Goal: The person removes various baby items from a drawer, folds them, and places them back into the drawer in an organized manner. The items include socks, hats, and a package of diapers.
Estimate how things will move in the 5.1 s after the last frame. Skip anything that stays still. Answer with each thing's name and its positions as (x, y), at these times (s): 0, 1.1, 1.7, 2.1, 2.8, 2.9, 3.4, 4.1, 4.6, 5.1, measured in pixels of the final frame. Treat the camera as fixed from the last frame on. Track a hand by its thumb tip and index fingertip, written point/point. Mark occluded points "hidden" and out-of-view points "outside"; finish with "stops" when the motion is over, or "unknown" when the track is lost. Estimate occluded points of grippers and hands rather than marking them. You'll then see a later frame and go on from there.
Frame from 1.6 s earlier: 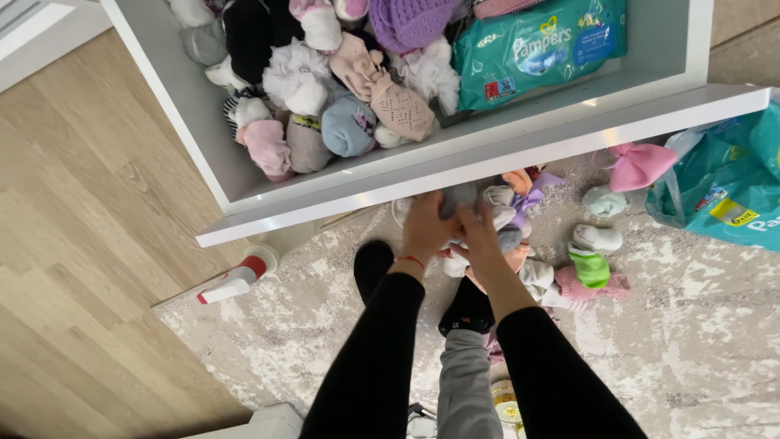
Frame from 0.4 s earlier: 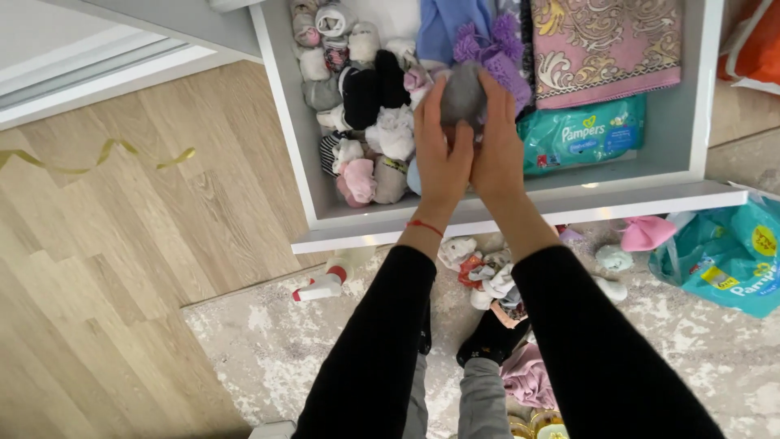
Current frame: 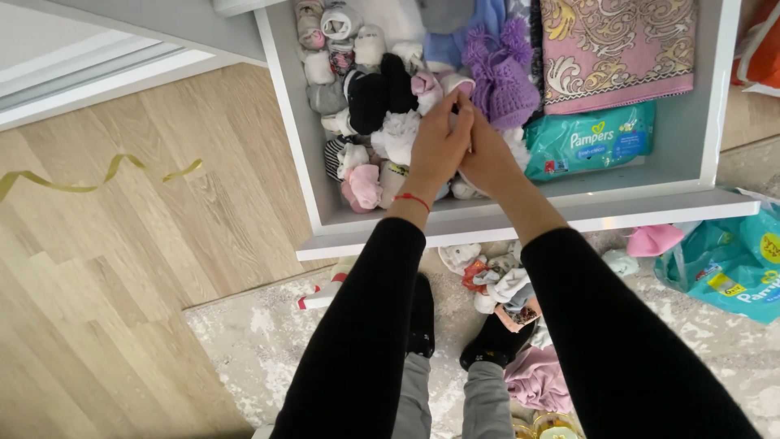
cream patterned socks: (458, 256) (458, 256) (454, 264) (470, 277) (521, 216) (510, 177) (475, 150) (477, 162) stops
left hand: (471, 106)/(461, 88) (484, 277)/(483, 274) (454, 266)/(429, 263) (470, 274)/(471, 269) (504, 214)/(514, 184) (494, 190)/(497, 153) (482, 182)/(487, 165) (523, 291)/(526, 291) (504, 263)/(498, 251) (501, 264)/(493, 255)
right hand: (453, 140)/(458, 88) (491, 289)/(482, 275) (460, 275)/(465, 255) (467, 290)/(474, 277) (502, 211)/(524, 197) (499, 181)/(517, 162) (486, 184)/(488, 152) (528, 291)/(522, 276) (543, 231)/(576, 218) (517, 240)/(544, 222)

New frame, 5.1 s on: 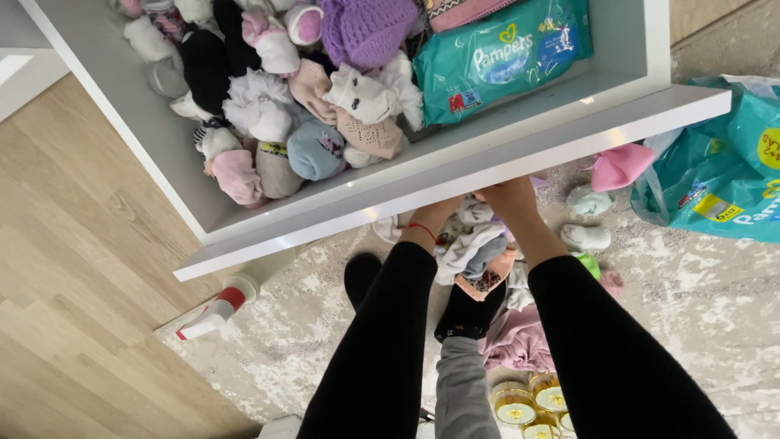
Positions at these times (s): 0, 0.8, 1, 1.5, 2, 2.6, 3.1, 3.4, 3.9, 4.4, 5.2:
red socks: hidden (472, 206) (474, 219) (493, 257) (375, 153) (279, 108) (264, 123) stops
blue-green rolled socks: hidden hidden hidden hidden (326, 164) (216, 122) (212, 142) stops
small white sock: hidden hidden (450, 220) (439, 272) (331, 183) (264, 148) (427, 214) (467, 280) (480, 315) hidden hidden
peach socks with lettering: (486, 274) (486, 274) (486, 274) (486, 274) (486, 274) (486, 274) (486, 274) (486, 274) (486, 274) (486, 274) (481, 221)
left hand: (463, 214)/(456, 203) (454, 215)/(448, 210) (450, 208)/(445, 205) (440, 252)/(438, 257) (367, 167)/(357, 181) (273, 138)/(256, 157) (406, 214)/(421, 180) (468, 278)/(467, 260) (476, 315)/(458, 298) (432, 265)/(428, 265) (477, 210)/(480, 230)
right hand: (475, 183)/(506, 154) (446, 224)/(479, 192) (437, 243)/(474, 213) (461, 297)/(480, 238) (341, 199)/(363, 141) (302, 146)/(287, 96) (451, 182)/(446, 172) (494, 254)/(486, 245) (488, 302)/(492, 304) (496, 268)/(502, 261) (519, 245)/(545, 241)

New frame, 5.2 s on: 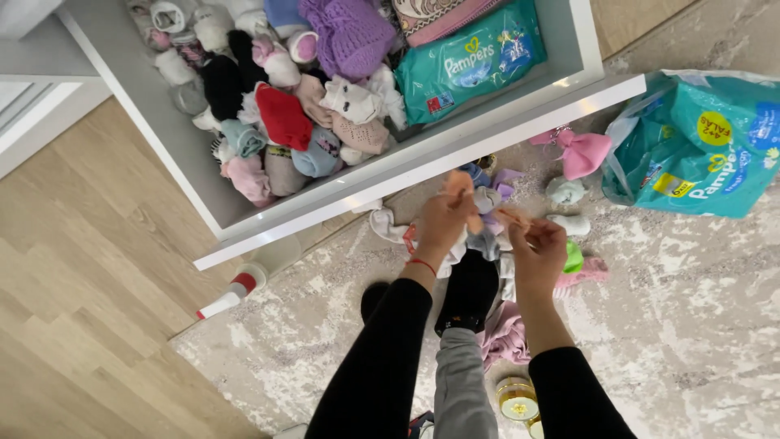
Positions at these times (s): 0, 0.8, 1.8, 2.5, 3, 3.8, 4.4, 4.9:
small white sock: hidden (486, 290) hidden (436, 274) (429, 286) (416, 290) (383, 293) (348, 207)
peach socks with lettering: (475, 205) (500, 223) (490, 249) (501, 259) (457, 262) (419, 236) (410, 230) (346, 146)
left hand: (472, 195)/(476, 214) (508, 253)/(499, 275) (472, 267)/(458, 271) (430, 251)/(412, 260) (429, 246)/(433, 252) (415, 235)/(412, 240) (383, 204)/(400, 235) (318, 153)/(326, 149)
right hand: (512, 227)/(536, 222) (516, 252)/(531, 233) (509, 251)/(501, 236) (539, 263)/(512, 253) (485, 272)/(485, 297) (417, 263)/(428, 292) (425, 196)/(427, 206) (339, 155)/(346, 127)

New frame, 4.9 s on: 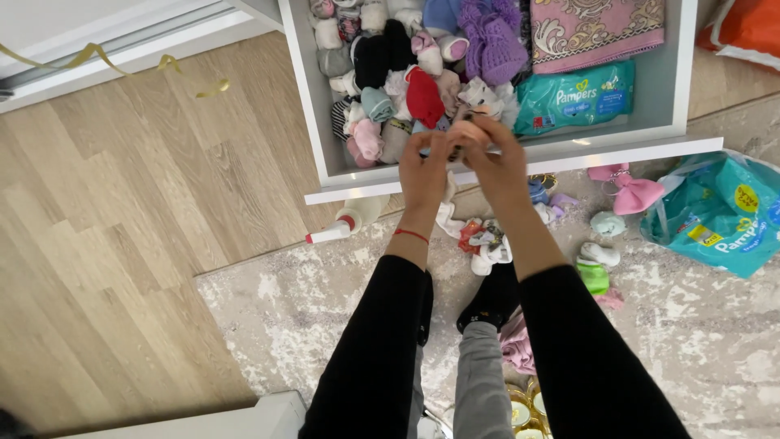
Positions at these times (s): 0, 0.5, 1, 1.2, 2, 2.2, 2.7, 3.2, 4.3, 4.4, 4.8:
small white sock: (446, 185) (486, 239) (518, 281) (528, 295) (544, 255) (553, 253) hidden hidden hidden hidden hidden
green socks: (592, 277) (592, 277) (592, 277) (592, 277) (592, 277) (582, 272) (562, 262) (574, 280) (457, 48) (448, 60) (461, 67)
folded white socks: (600, 254) (600, 254) (600, 254) (600, 254) (582, 255) (575, 252) (572, 235) (583, 249) (469, 60) (457, 71) (442, 87)
pale mint socks: (607, 224) (607, 224) (607, 224) (607, 224) (607, 224) (607, 224) (556, 230) (545, 223) hidden hidden hidden
left hand: (440, 134)/(442, 134) (480, 208)/(480, 205) (505, 308)/(502, 291) (527, 297)/(523, 281) (546, 261)/(551, 247) (551, 255)/(557, 244) (567, 237)/(554, 224) (571, 220)/(558, 211) (405, 99)/(367, 77) (412, 101)/(372, 75) (391, 107)/(371, 73)
right hand: (465, 138)/(475, 118) (479, 231)/(482, 206) (520, 315)/(516, 297) (535, 298)/(535, 286) (559, 277)/(577, 249) (563, 264)/(577, 249) (549, 241)/(564, 231) (564, 262)/(562, 245) (473, 91)/(461, 54) (462, 94)/(454, 57) (438, 124)/(440, 78)

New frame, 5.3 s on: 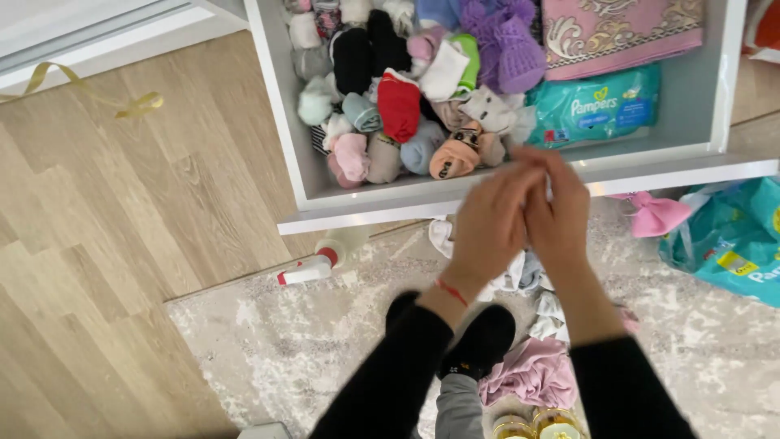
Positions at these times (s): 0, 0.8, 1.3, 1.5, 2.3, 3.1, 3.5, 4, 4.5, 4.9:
white baby sock: (509, 273) (502, 274) (538, 272) (563, 239) (489, 296) (482, 289) (505, 289) (526, 289) (555, 224) (564, 218)
white baby sock: (441, 235) (441, 235) (441, 235) (441, 235) (441, 235) (468, 238) (481, 295) (510, 305) hidden hidden
left hand: (521, 201)/(551, 166) (478, 294)/(466, 263) (536, 276)/(534, 258) (543, 257)/(552, 218) (490, 293)/(486, 290) (454, 244)/(466, 245) (491, 288)/(490, 269) (531, 278)/(533, 271) (563, 239)/(547, 239) (541, 184)/(560, 192)
right hand: (537, 169)/(514, 149) (515, 274)/(506, 274) (544, 268)/(547, 251) (563, 244)/(566, 225) (494, 293)/(499, 288) (495, 290)/(487, 289) (505, 298)/(498, 298) (510, 294)/(509, 299) (562, 236)/(567, 228) (590, 211)/(577, 199)

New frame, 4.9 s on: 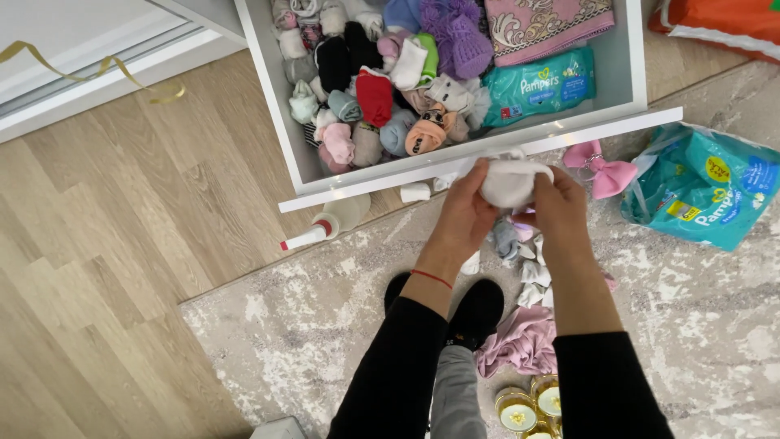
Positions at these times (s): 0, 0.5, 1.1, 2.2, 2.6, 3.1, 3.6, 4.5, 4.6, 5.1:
white baby sock: (512, 182) (452, 167) (433, 65) stops
pink bow headband: (601, 168) (601, 168) (601, 168) (601, 168) (574, 178) (585, 172) (560, 194) (396, 79) stops
lilac ribbon bow: (536, 203) (536, 203) (536, 203) (518, 198) (527, 209) (518, 209) (544, 190) (372, 118) stops
left hand: (487, 154)/(505, 160) (441, 132)/(449, 137) (478, 125)/(483, 117) (527, 204)/(526, 195) (534, 206)/(530, 202) (534, 212)/(528, 208) (564, 211)/(551, 182) (422, 159)/(407, 120) (420, 160)/(407, 122) (428, 167)/(419, 143)
right hand: (538, 178)/(527, 170) (469, 172)/(460, 161) (488, 139)/(483, 129) (524, 207)/(520, 209) (580, 193)/(582, 202) (565, 200)/(559, 196) (531, 226)/(532, 229) (420, 151)/(425, 126) (419, 147)/(425, 133) (426, 152)/(429, 145)

